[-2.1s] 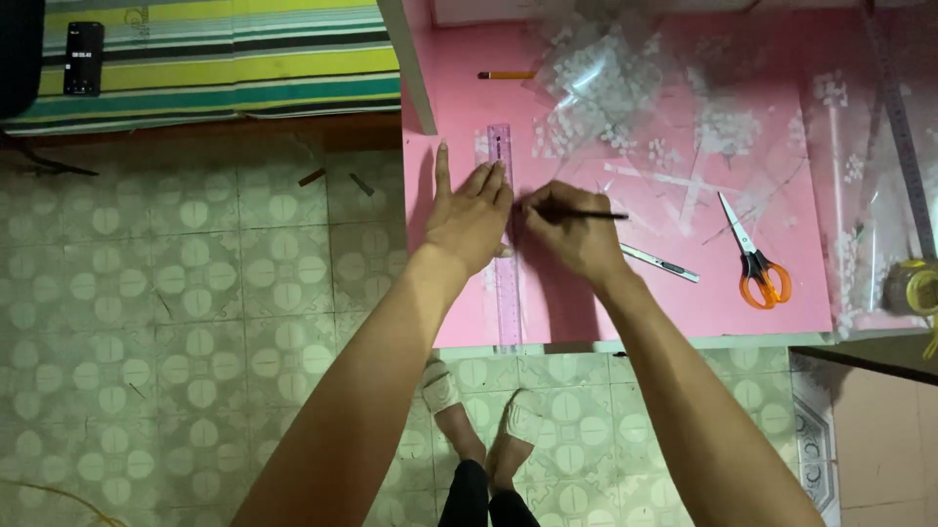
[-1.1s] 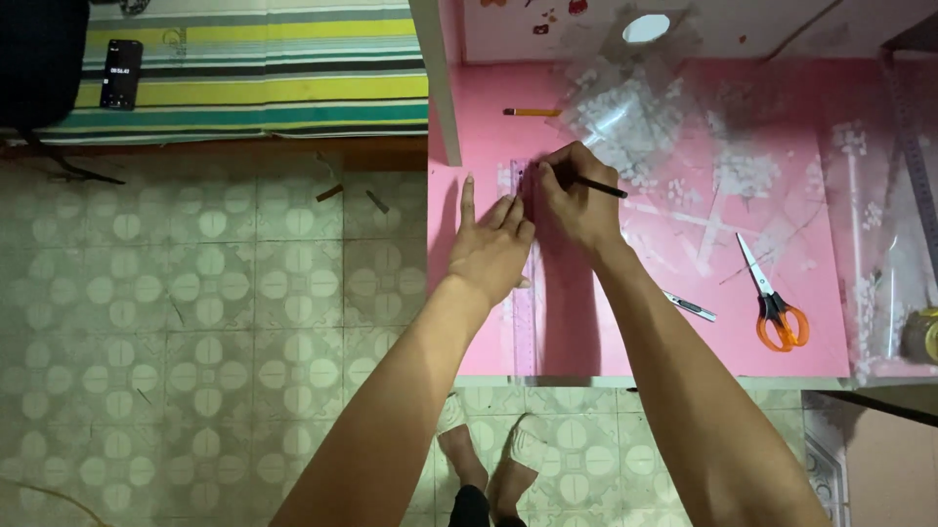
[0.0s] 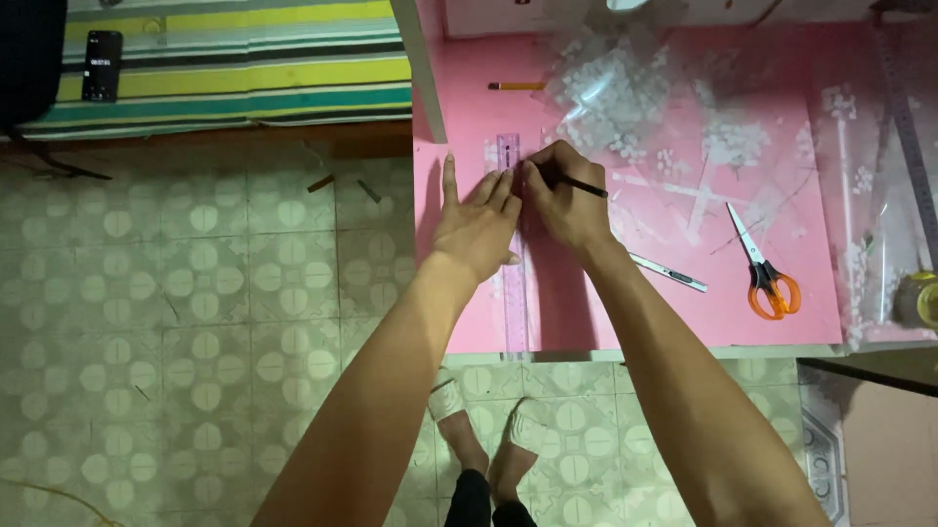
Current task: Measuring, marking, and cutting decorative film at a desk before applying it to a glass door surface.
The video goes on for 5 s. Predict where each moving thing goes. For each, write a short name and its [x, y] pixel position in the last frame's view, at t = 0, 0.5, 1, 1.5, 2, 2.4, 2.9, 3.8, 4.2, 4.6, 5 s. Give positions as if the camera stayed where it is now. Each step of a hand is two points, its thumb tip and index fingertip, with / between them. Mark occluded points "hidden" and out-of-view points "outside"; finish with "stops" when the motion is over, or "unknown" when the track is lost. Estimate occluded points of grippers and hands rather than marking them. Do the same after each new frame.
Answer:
black pencil: [569, 180] [572, 290] [571, 326] [570, 355] [593, 400] [595, 377] [599, 306] [611, 272] stops
left hand: [515, 255]/[514, 198] [510, 256]/[514, 195] [511, 299]/[518, 195] [506, 318]/[518, 196] [493, 297]/[520, 197] [502, 311]/[517, 197] [498, 322]/[501, 213] [528, 255]/[515, 205] stops
right hand: [525, 165]/[529, 165] [531, 267]/[534, 267] [532, 295]/[533, 299] [534, 320]/[535, 321] [543, 365]/[543, 362] [544, 346]/[543, 338] [607, 284]/[590, 265] [551, 297]/[550, 263] [516, 304]/[524, 272] stops

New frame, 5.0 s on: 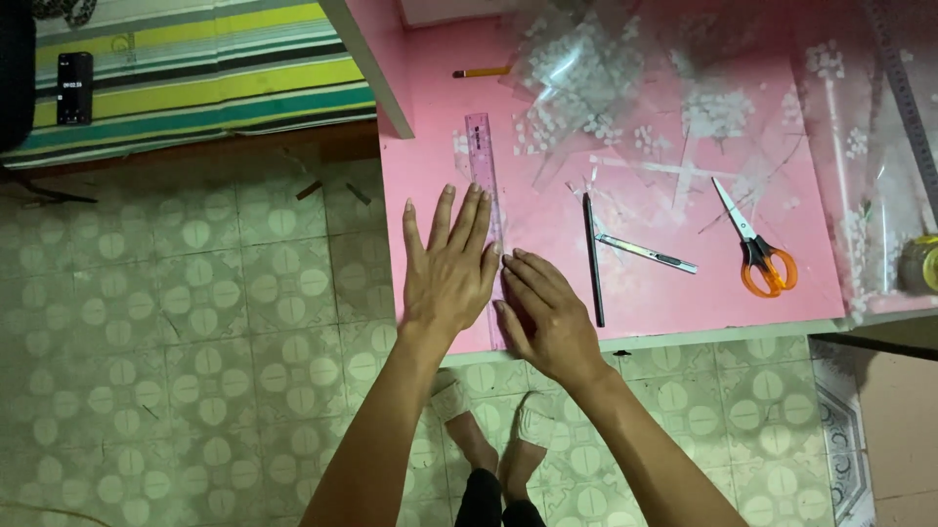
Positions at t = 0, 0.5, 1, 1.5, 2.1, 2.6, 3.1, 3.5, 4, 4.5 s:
silver utility knife: [646, 253] [646, 253] [646, 253] [646, 253] [646, 253] [637, 251] [630, 234] [552, 184] [506, 146] [492, 144]
left hand: [498, 246]/[488, 197] [499, 246]/[489, 197] [499, 245]/[489, 196] [500, 245]/[488, 195] [502, 259]/[487, 199] [489, 290]/[487, 204] [497, 279]/[489, 202] [492, 273]/[493, 195] [481, 240]/[493, 165] [464, 241]/[477, 173]
right hand: [498, 301]/[501, 270] [498, 301]/[501, 272] [499, 300]/[502, 271] [517, 298]/[526, 256] [494, 316]/[523, 260] [650, 266]/[642, 243] [619, 252]/[635, 227] [554, 201]/[564, 185] [506, 161]/[513, 142] [496, 152]/[502, 144]

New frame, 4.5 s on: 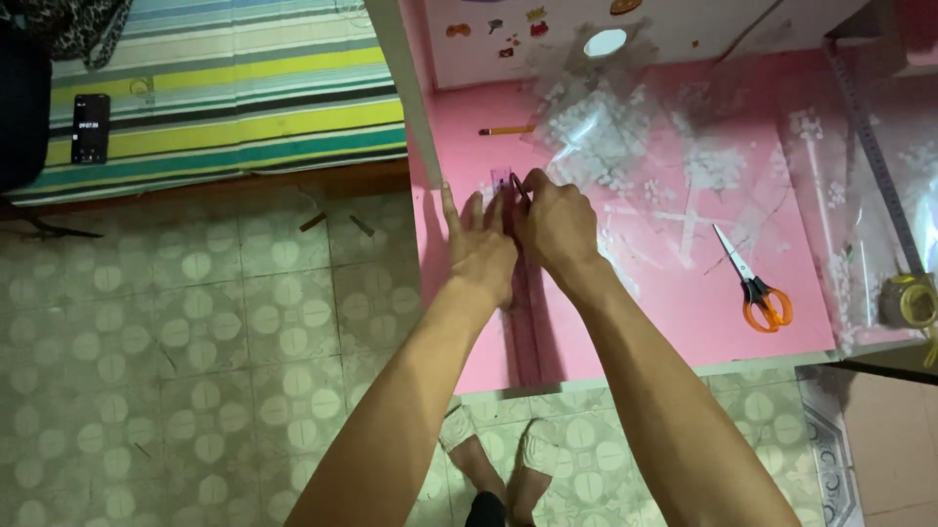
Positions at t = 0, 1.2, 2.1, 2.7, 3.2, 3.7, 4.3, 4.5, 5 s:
silver utility knife: [520, 196] [529, 248] [537, 299] [541, 339] [546, 370] [585, 357] [565, 345] stops
left hand: [498, 286]/[507, 223] [491, 283]/[510, 234] [510, 304]/[511, 237] [518, 313]/[509, 234] [515, 318]/[509, 237] [516, 318]/[502, 239] [530, 338]/[521, 268] [531, 351]/[519, 265] [531, 350]/[518, 264]
right hand: [523, 203]/[526, 195] [534, 261]/[531, 253] [541, 324]/[540, 305] [547, 370]/[545, 347] [551, 385]/[551, 382] [570, 367]/[576, 367] [529, 365]/[566, 348] stops

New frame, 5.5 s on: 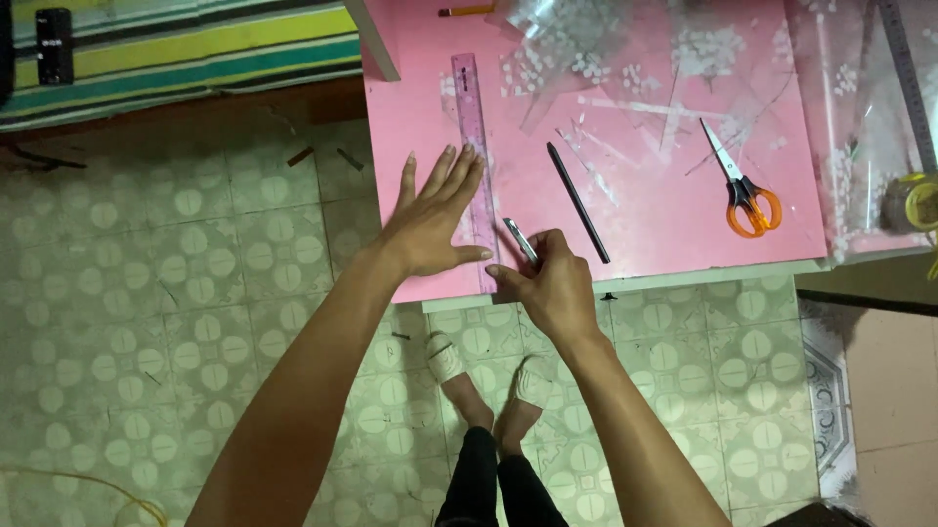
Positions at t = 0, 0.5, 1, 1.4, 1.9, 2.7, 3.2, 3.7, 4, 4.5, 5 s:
silver utility knife: [523, 244] [511, 239] [511, 239] [507, 238] [497, 234] [497, 256] [499, 265] [504, 286] [505, 301] [503, 259] [499, 266]
right hand: [492, 271]/[528, 254] [510, 266]/[511, 235] [512, 268]/[512, 231] [509, 270]/[509, 229] [506, 269]/[498, 225] [503, 290]/[503, 250] [505, 294]/[504, 262] [512, 318]/[507, 289] [515, 335]/[511, 305] [504, 272]/[502, 242] [510, 292]/[504, 261]

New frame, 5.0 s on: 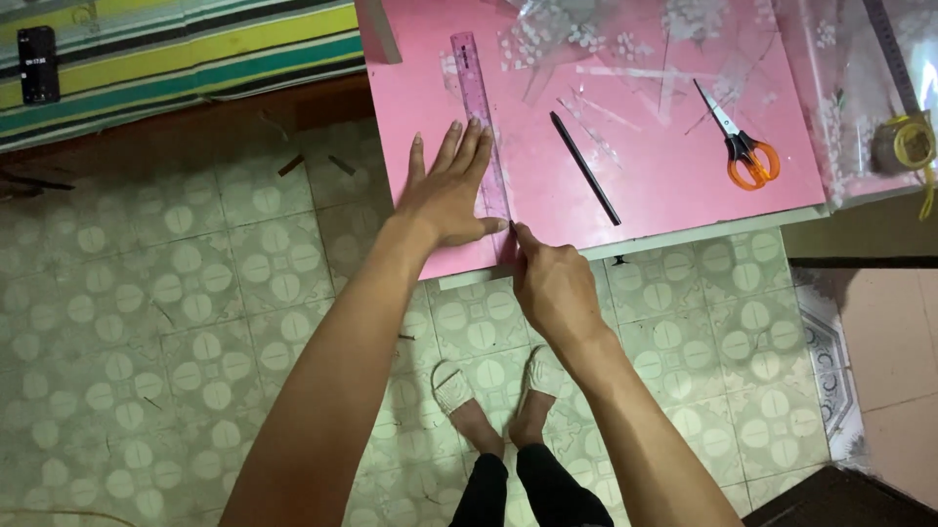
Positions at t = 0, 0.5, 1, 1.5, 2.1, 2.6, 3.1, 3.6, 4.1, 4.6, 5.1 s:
pink transparent ruler: [484, 149] [485, 151] [476, 157] [470, 155] [469, 153] [467, 155] [466, 150] [466, 147] [452, 148] [438, 145] [430, 135]
silver utility knife: [514, 234] [521, 270] [553, 227] [550, 205] [537, 166] [540, 1] outside outside outside [682, 140] [515, 262]
thin strip of film: hidden hidden hidden [507, 160] [502, 130] [497, 43] outside outside outside [656, 35] [651, 53]
left hand: [508, 225]/[487, 134] [506, 226]/[487, 135] [503, 193]/[495, 155] [492, 184]/[492, 150] [490, 179]/[491, 146] [486, 180]/[488, 139] [488, 172]/[487, 135] [488, 172]/[489, 136] [468, 169]/[468, 130] [452, 161]/[439, 123] [435, 149]/[428, 124]
right hand: [528, 257]/[518, 230] [535, 297]/[525, 276] [532, 238]/[535, 223] [512, 217]/[522, 214] [511, 181]/[516, 171] [510, 6]/[505, 22] outside outside outside/[639, 23] [653, 142]/[671, 139] [500, 267]/[483, 228]

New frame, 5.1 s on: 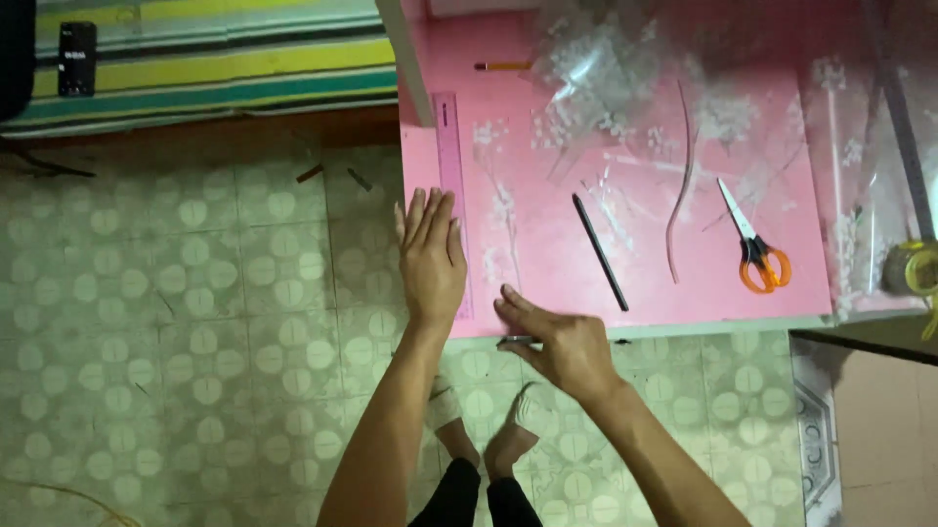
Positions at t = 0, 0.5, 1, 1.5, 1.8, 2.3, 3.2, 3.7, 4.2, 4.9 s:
pink transparent ruler: [454, 206] [451, 230] [441, 250] [447, 242] [447, 242] [447, 242] [493, 268] [538, 285] [529, 271] [583, 275]
silver utility knife: [522, 340] [525, 355] [523, 294] [549, 301] [601, 280] [631, 207] [532, 380] [568, 418] [552, 392] [601, 411]
wide piece of floral film: [497, 217] [497, 217] [495, 227] [494, 265] [448, 251] [409, 201] [346, 280] [462, 257] [461, 261] [459, 253]
left hand: [458, 220]/[454, 196] [457, 259]/[456, 228] [443, 281]/[446, 246] [442, 276]/[475, 263] [425, 232]/[438, 196] [355, 198]/[375, 151] [350, 293]/[333, 256] [440, 287]/[435, 277] [467, 291]/[458, 245] [482, 291]/[484, 247]
right hand: [506, 341]/[495, 303] [514, 336]/[502, 331] [499, 301]/[524, 289] [500, 310]/[506, 292] [532, 297]/[544, 268] [577, 188]/[562, 188] [556, 351]/[519, 337] [597, 374]/[544, 360] [575, 359]/[530, 337] [595, 368]/[586, 357]

